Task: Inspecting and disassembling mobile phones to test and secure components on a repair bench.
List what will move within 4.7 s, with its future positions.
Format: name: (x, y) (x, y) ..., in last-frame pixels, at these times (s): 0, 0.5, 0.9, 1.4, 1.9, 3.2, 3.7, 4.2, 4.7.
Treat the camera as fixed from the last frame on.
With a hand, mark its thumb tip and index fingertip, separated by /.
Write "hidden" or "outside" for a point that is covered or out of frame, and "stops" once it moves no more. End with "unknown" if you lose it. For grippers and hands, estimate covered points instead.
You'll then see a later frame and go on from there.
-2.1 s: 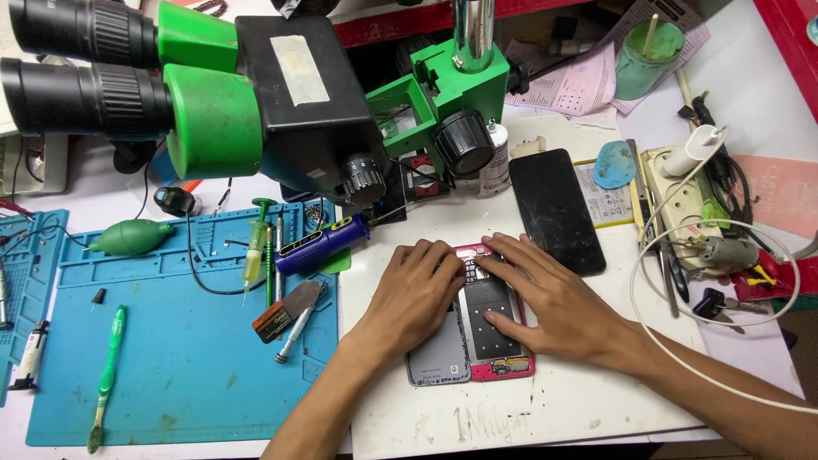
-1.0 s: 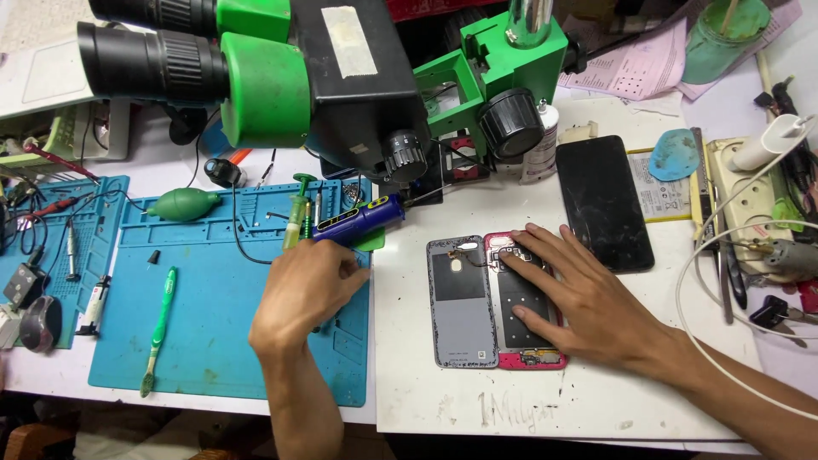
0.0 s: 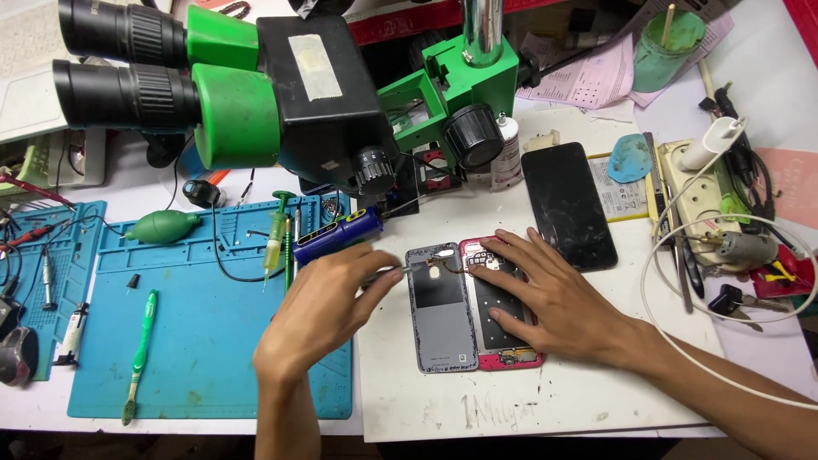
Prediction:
silver precision screwdriver: (399, 270) (424, 250) (427, 255) (431, 257) (423, 231) (412, 237) (414, 248) (414, 247) (412, 225)
grey phone back cover: (441, 308) (441, 308) (441, 308) (441, 308) (441, 308) (411, 307) stops
fingerprint sensor with flex cable: (435, 268) (435, 268) (435, 268) (435, 268) (435, 268) (417, 266) stops
left hand: (400, 275)/(396, 271) (442, 252)/(440, 257) (448, 258)/(442, 268) (445, 256)/(436, 265) (419, 221)/(404, 245) (415, 245)/(415, 235) (424, 273)/(416, 244) (422, 270)/(416, 242) (410, 220)/(413, 245)
right hand: (492, 315)/(468, 266) (491, 313)/(479, 270) (491, 312)/(479, 268) (492, 311)/(481, 263) (493, 312)/(480, 264) (493, 312)/(475, 258) (495, 314)/(475, 262) (495, 314)/(476, 259) (496, 318)/(485, 255)

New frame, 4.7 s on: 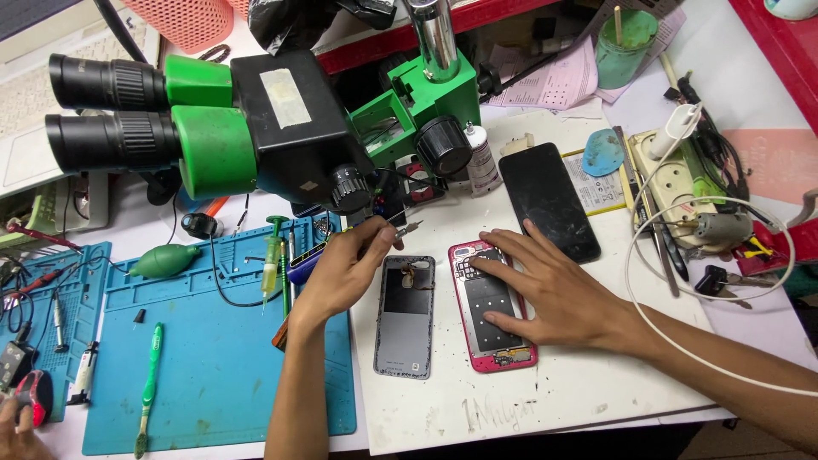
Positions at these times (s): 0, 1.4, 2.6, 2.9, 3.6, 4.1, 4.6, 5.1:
silver precision screwdriver: (394, 235) (386, 258) (379, 265) (371, 278) (385, 257) stops
fingerprint sensor with flex cable: (408, 277) (398, 277) (403, 278) (402, 280) hidden hidden (388, 301) (387, 300)
left hand: (392, 231)/(399, 255) (388, 275)/(392, 258) (370, 280)/(394, 267) (364, 285)/(388, 271) (390, 274)/(382, 273) (387, 275)/(383, 271) (389, 280)/(388, 269) (388, 271)/(389, 267)
right hand: (486, 319)/(469, 258) (442, 341)/(419, 309) (433, 330)/(414, 307) (434, 327)/(412, 299) (423, 323)/(403, 299) (423, 316)/(405, 295) stops

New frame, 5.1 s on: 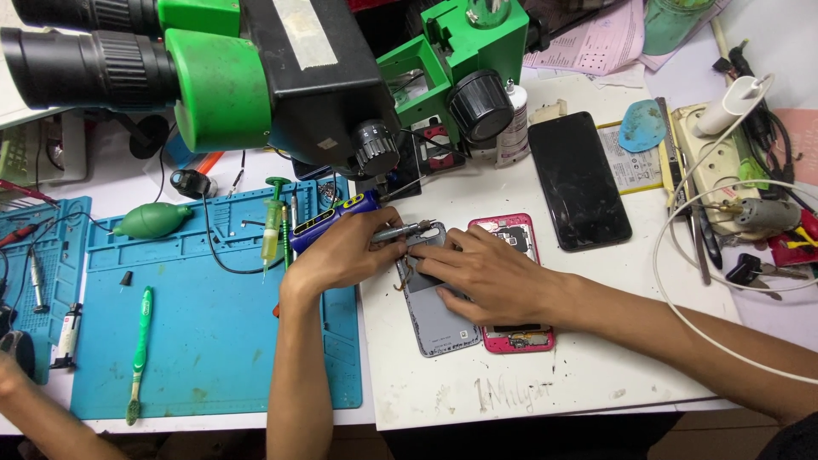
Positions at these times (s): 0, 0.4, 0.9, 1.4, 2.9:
fingerprint sensor with flex cable: (405, 276) (405, 278) (410, 276) hidden (417, 259)
left hand: (405, 244)/(404, 239) (403, 252)/(401, 238) (409, 261)/(404, 238) stops
right hand: (439, 292)/(420, 274) (439, 290)/(421, 274) (445, 282)/(422, 267) (416, 273)/(413, 259) (435, 260)/(423, 246)

